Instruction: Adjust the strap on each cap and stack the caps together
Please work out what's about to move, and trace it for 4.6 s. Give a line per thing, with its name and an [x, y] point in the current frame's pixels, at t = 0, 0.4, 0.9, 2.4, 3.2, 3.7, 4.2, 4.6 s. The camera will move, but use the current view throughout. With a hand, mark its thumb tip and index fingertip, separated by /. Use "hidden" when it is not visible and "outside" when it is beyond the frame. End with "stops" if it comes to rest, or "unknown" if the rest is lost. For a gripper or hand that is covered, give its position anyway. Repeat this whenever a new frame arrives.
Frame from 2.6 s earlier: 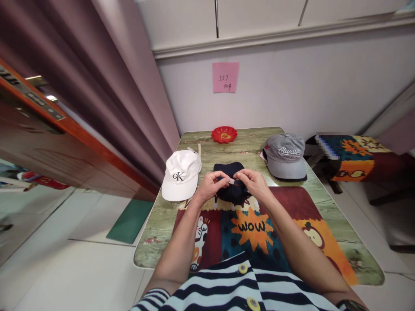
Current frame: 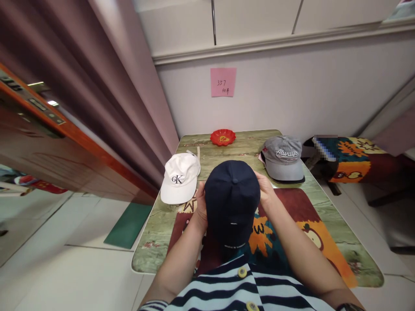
navy blue cap: [231, 201] [229, 196] [238, 186] [285, 148] [282, 152] [281, 149] [282, 149] [284, 155]
left hand: [202, 181]/[221, 181] [201, 172]/[221, 172] [220, 174]/[232, 176] [231, 195]/[232, 200] stops
right hand: [247, 168]/[241, 173] [254, 174]/[241, 174] [258, 169]/[245, 168] [301, 164]/[303, 160] [298, 162]/[316, 161] [272, 159]/[300, 152] [272, 160]/[304, 150] [246, 176]/[244, 177]

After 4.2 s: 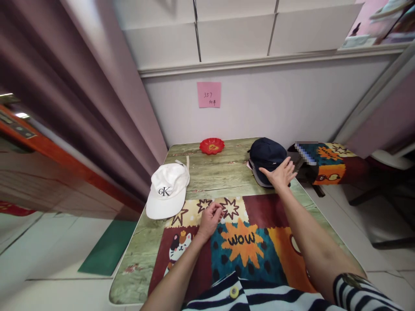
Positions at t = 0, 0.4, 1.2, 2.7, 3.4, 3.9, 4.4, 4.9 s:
white CK logo cap: [167, 190] [167, 190] [167, 190] [210, 175] [227, 203] [234, 184] [231, 192] [227, 192]
left hand: [222, 208]/[222, 211] [222, 207]/[222, 211] [164, 218]/[161, 224] [212, 205]/[206, 192] [199, 197]/[210, 192] [213, 182]/[213, 179] [213, 192]/[214, 186] [227, 194]/[229, 188]
right hand: [260, 167]/[288, 158] [235, 185]/[234, 186] [235, 191]/[234, 192] [244, 186]/[228, 187] [249, 190]/[240, 187] [251, 186]/[251, 176] [254, 183]/[247, 185] [231, 201]/[231, 193]

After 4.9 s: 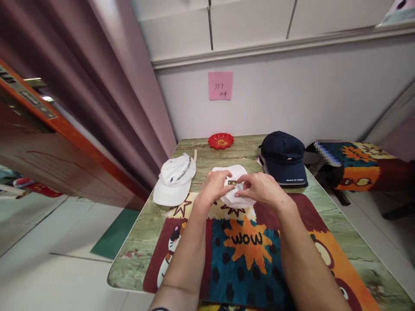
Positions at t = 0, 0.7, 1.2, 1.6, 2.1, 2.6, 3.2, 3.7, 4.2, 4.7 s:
left hand: [233, 186]/[235, 180] [225, 179]/[226, 174] [229, 173]/[224, 169] [229, 174]/[232, 170] [227, 172]/[231, 169] [227, 173]/[225, 167] [229, 174]/[227, 168] [229, 176]/[227, 169] [229, 178]/[229, 173] [225, 177]/[224, 171]
right hand: [236, 193]/[237, 185] [242, 170]/[238, 168] [228, 172]/[230, 176] [233, 170]/[236, 178] [230, 169]/[233, 177] [237, 165]/[237, 173] [235, 171]/[237, 182] [234, 174]/[236, 183] [232, 173]/[235, 182] [238, 172]/[237, 176]

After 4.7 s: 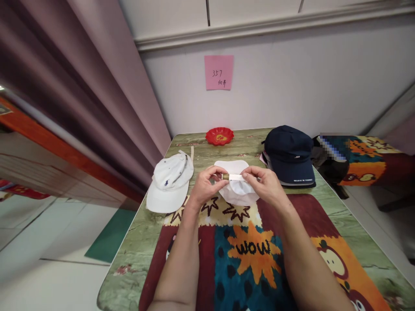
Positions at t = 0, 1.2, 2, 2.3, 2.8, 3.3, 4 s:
right hand: [243, 176]/[242, 180] [244, 179]/[243, 182] [242, 178]/[241, 182] [238, 179]/[237, 183] [236, 180]/[235, 183] [232, 181]/[231, 183] [236, 178]/[234, 177]

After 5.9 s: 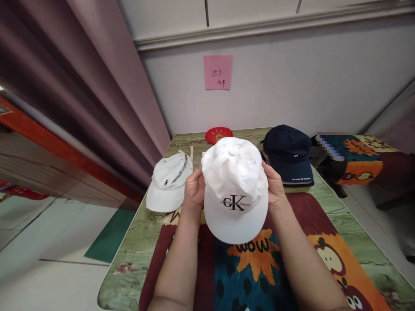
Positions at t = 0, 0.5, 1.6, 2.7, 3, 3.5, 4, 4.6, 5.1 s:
white CK logo cap: [235, 188] [236, 196] [238, 182] [279, 115] [293, 144] [288, 144] stops
left hand: [204, 164]/[214, 161] [203, 168]/[225, 163] [194, 168]/[221, 158] [200, 165]/[217, 159] [213, 170]/[225, 172] [230, 179]/[230, 179] [232, 182]/[232, 182] [233, 183]/[232, 183] [233, 186]/[233, 185]
right hand: [258, 161]/[242, 161] [265, 159]/[239, 158] [278, 161]/[247, 155] [289, 152]/[294, 144] [306, 164]/[311, 161] [306, 160]/[308, 159] [311, 167]/[315, 167] [278, 156]/[299, 150] [280, 159]/[312, 146]

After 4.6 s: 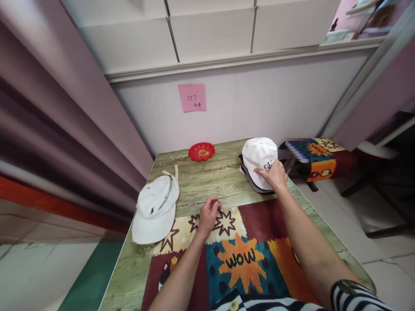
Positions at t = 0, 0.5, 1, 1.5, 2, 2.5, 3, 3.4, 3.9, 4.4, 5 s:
white cap with small polo logo: [156, 208] [156, 208] [157, 208] [164, 205] [160, 204] [176, 203] [218, 207] [218, 228] [222, 200] [219, 203] [223, 205]
left hand: [218, 201]/[218, 200] [219, 205]/[219, 203] [167, 205]/[164, 202] [154, 198]/[154, 198] [143, 196]/[143, 198] [154, 190]/[155, 191] [182, 202]/[195, 203] [165, 214]/[204, 200] [191, 192]/[197, 188] [207, 207]/[206, 203] [209, 205]/[207, 202]
right hand: [255, 169]/[272, 161] [257, 172]/[280, 159] [224, 209]/[224, 203] [224, 212]/[223, 207] [224, 212]/[223, 208] [214, 205]/[207, 206] [240, 187]/[219, 187] [241, 191]/[222, 197] [245, 188]/[238, 181] [237, 207]/[232, 203] [228, 202]/[232, 201]

